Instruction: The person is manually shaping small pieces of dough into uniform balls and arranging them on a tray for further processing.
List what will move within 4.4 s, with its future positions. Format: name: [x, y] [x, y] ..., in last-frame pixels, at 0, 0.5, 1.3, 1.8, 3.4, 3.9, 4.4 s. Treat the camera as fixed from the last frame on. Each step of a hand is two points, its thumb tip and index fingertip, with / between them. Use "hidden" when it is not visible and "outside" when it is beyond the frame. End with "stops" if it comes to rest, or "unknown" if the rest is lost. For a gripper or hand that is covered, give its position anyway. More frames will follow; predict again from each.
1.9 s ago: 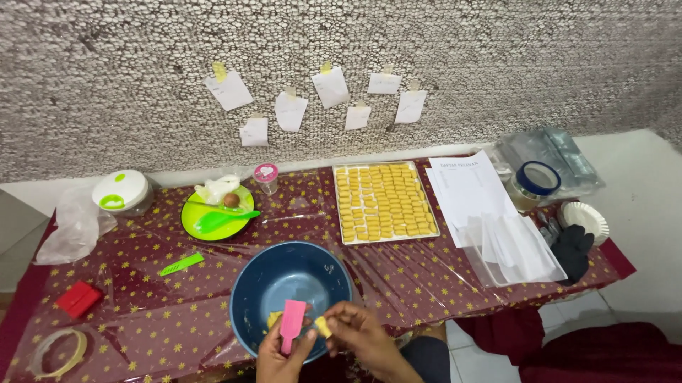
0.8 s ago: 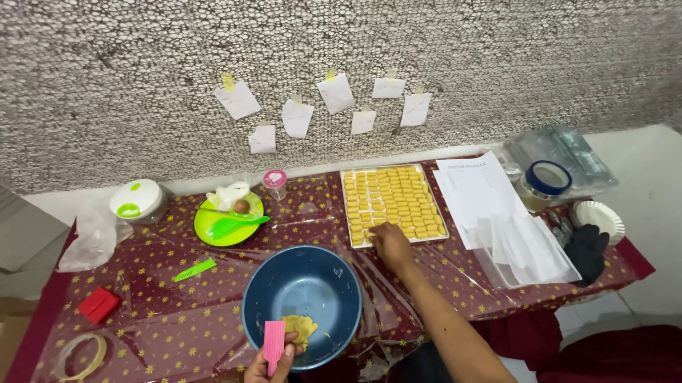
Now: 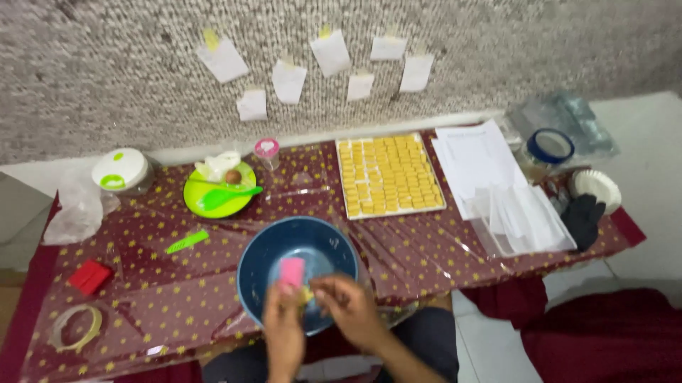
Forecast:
pink ridged dough paddle: [292, 273] [287, 266] [293, 264] [292, 264] [298, 266] [311, 267] [293, 267]
large lump of yellow dough: [305, 297] [293, 311] [301, 311] [306, 312] hidden hidden hidden
left hand: [287, 288]/[298, 285] [284, 290]/[290, 286] [305, 296]/[301, 288] [299, 295]/[298, 287] [252, 276]/[293, 244] [227, 282]/[285, 238] [236, 311]/[242, 247]
right hand: [319, 294]/[310, 285] [312, 297]/[305, 294] [304, 297]/[307, 294] [304, 298]/[305, 288] [242, 346]/[224, 315] [255, 341]/[226, 266] [258, 350]/[229, 290]

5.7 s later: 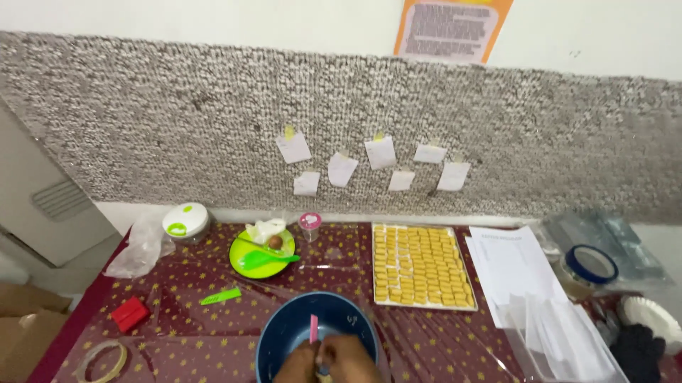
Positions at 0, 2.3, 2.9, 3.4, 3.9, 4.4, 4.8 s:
pink ridged dough paddle: [313, 329] [286, 330] [333, 332] [333, 333] [330, 338] [320, 358] [318, 370]
small yellow dough piece: hidden outside [326, 354] [327, 348] [323, 351] [321, 361] [319, 371]
left hand: [321, 351]/[323, 346] [304, 343]/[311, 324] [325, 361]/[332, 332] [320, 351]/[331, 347] [324, 361]/[329, 359] [316, 369]/[324, 370] [315, 367]/[319, 379]
right hand: [320, 356]/[321, 360] outside/[318, 381] [330, 355]/[322, 347] [324, 353]/[329, 313] [325, 350]/[325, 332] [322, 341]/[320, 350] [318, 351]/[318, 363]

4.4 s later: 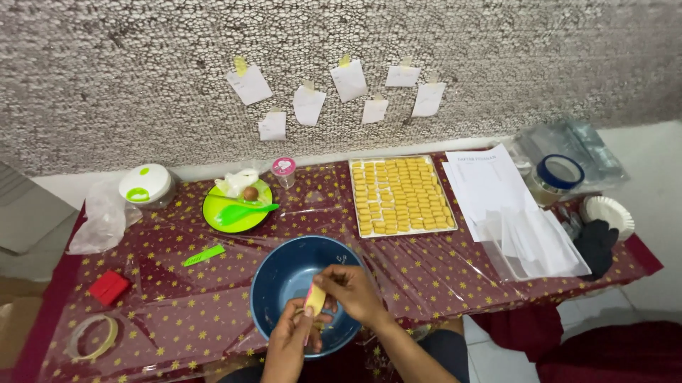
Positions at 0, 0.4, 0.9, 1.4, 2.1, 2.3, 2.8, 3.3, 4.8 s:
pink ridged dough paddle: [314, 297] [314, 307] [322, 292] [317, 306] [318, 289] [317, 287] [320, 289] [319, 293] [316, 282]
small yellow dough piece: [315, 299] [315, 308] [318, 305] [317, 306] [316, 290] [316, 288] [318, 288] [318, 293] [314, 285]
left hand: [311, 307]/[319, 307] [311, 305]/[316, 315] [319, 312]/[323, 307] [312, 307]/[320, 318] [310, 302]/[318, 307] [309, 300]/[318, 305] [308, 296]/[313, 314] [317, 302]/[320, 314] [311, 303]/[318, 286]
right hand: [314, 282]/[313, 290] [311, 291]/[313, 301] [314, 295]/[317, 293] [317, 289]/[317, 299] [316, 298]/[311, 279] [312, 306]/[308, 275] [314, 299]/[308, 289] [314, 285]/[319, 297] [314, 288]/[314, 266]

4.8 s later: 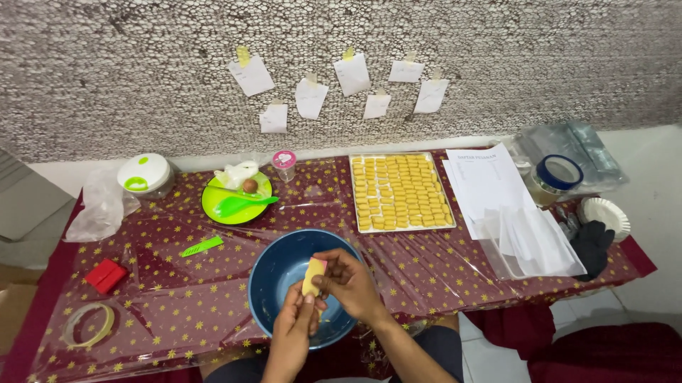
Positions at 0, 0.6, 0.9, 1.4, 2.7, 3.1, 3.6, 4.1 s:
pink ridged dough paddle: [315, 274] [320, 278] [322, 280] [322, 277] [326, 287] [323, 293] [323, 295] [318, 286]
small yellow dough piece: [313, 277] [321, 270] [323, 273] [323, 269] [331, 267] [326, 279] [331, 282] [322, 267]
left hand: [310, 294]/[317, 279] [316, 299]/[316, 274] [317, 306]/[312, 279] [315, 307]/[317, 278] [320, 309]/[326, 281] [316, 311]/[330, 287] [315, 318]/[328, 290] [316, 310]/[319, 282]
right hand: [313, 279]/[314, 258] [311, 290]/[313, 253] [310, 293]/[311, 256] [310, 282]/[312, 256] [313, 270]/[317, 250] [313, 268]/[317, 249] [316, 266]/[315, 257] [323, 275]/[324, 263]

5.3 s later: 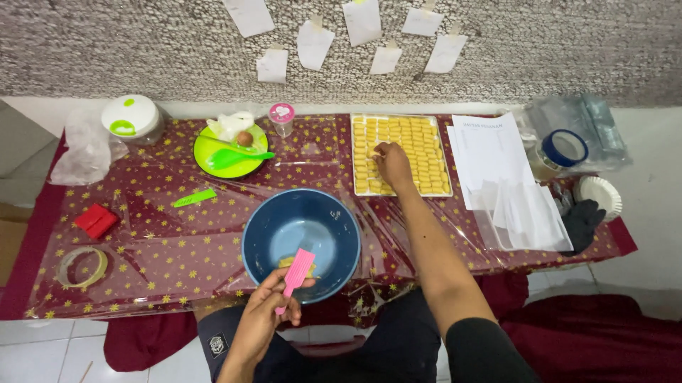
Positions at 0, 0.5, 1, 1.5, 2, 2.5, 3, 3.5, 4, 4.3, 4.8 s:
pink ridged dough paddle: [298, 271] [269, 241] [289, 231] [302, 238] [294, 234] [288, 218] [304, 234] [287, 214] [278, 214] [290, 199] [306, 210]
small yellow dough piece: hidden hidden hidden [302, 262] [301, 228] [303, 244] [305, 255] [320, 238] hidden hidden hidden
large lump of yellow dough: [295, 266] [295, 266] [302, 276] [304, 280] [304, 265] [303, 271] [308, 276] [304, 264] hidden hidden hidden
left hand: [289, 293]/[301, 265] [269, 260]/[267, 237] [293, 262]/[300, 253] [301, 272]/[298, 264] [297, 258]/[300, 248] [297, 246]/[304, 234] [302, 266]/[300, 259] [295, 234]/[306, 228] [273, 227]/[295, 211] [259, 223]/[305, 197] [275, 232]/[305, 200]
right hand: [375, 156]/[375, 152] [321, 203]/[322, 201] [301, 273]/[305, 258] [301, 265]/[300, 258] [310, 228]/[305, 223] [308, 250]/[304, 250] [305, 259]/[305, 258] [331, 237]/[322, 230] [281, 275]/[275, 260] [275, 326]/[237, 258] [278, 316]/[250, 233]

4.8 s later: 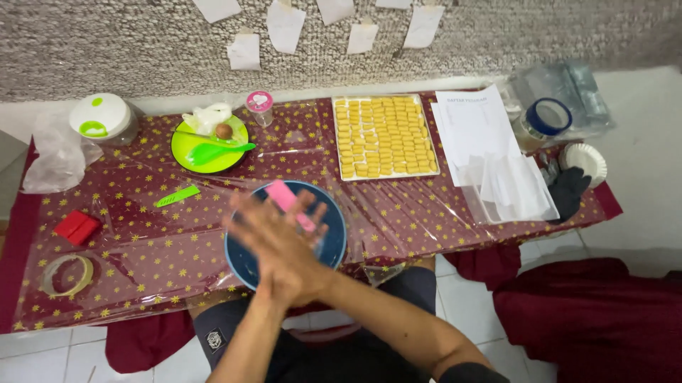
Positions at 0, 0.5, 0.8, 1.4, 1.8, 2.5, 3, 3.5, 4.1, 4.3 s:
pink ridged dough paddle: [287, 200] [303, 215] [303, 218] [314, 220] [278, 205] [263, 204] [280, 216] [299, 230] [302, 229] [295, 228]
small yellow dough piece: hidden hidden hidden hidden hidden [271, 250] [307, 230] [295, 246] [295, 245] [289, 239]
left hand: [256, 225]/[285, 190] [268, 227]/[282, 196] [263, 233]/[290, 203] [236, 211]/[296, 188] [250, 219]/[299, 193] [243, 213]/[280, 193] [289, 245]/[273, 220] [289, 247]/[297, 250] [292, 250]/[301, 248] [288, 246]/[279, 237]
right hand: [259, 311]/[224, 228] [273, 297]/[229, 225] [267, 316]/[227, 237] [274, 299]/[239, 221] [272, 335]/[228, 261] [278, 249]/[269, 228] [305, 243]/[305, 225] [293, 251]/[295, 205] [292, 237]/[292, 224] [291, 234]/[287, 219]

